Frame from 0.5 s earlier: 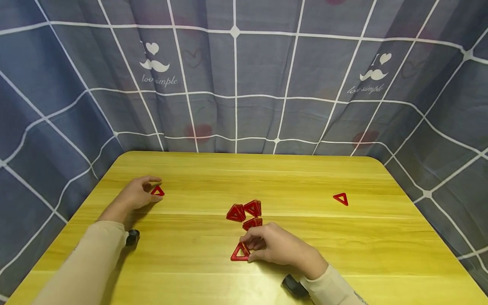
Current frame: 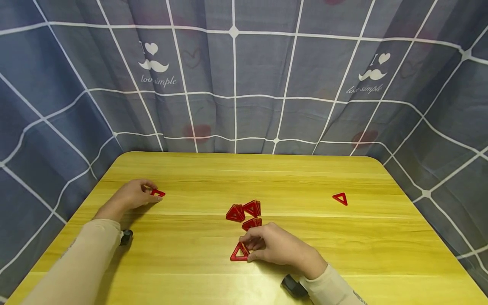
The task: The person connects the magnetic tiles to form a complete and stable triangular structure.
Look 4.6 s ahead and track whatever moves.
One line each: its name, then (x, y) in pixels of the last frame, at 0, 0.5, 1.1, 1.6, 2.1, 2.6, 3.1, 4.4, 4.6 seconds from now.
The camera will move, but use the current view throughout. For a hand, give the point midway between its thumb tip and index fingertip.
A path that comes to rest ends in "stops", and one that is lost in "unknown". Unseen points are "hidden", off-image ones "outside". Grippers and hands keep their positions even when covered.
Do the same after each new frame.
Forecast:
red triangular magnetic tile: (157, 193) (167, 196) (217, 225) (234, 245) (236, 247) stops
left hand: (154, 196) (164, 200) (216, 230) (233, 251) stops
right hand: (241, 255) (241, 255) (240, 254) (240, 254) (242, 256) (256, 247) (289, 221) (335, 200) (335, 201)

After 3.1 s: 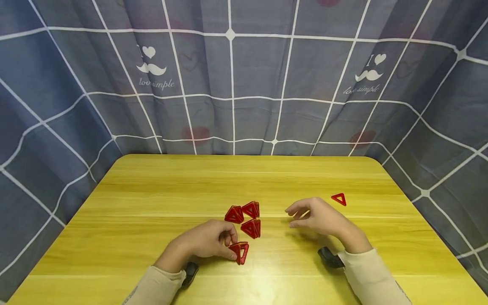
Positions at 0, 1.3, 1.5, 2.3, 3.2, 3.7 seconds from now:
red triangular magnetic tile: (339, 199) (338, 198) (338, 197) (319, 195) (275, 233) (264, 247)
right hand: (287, 222) (334, 201) (333, 201) (315, 198) (272, 237) (259, 250)

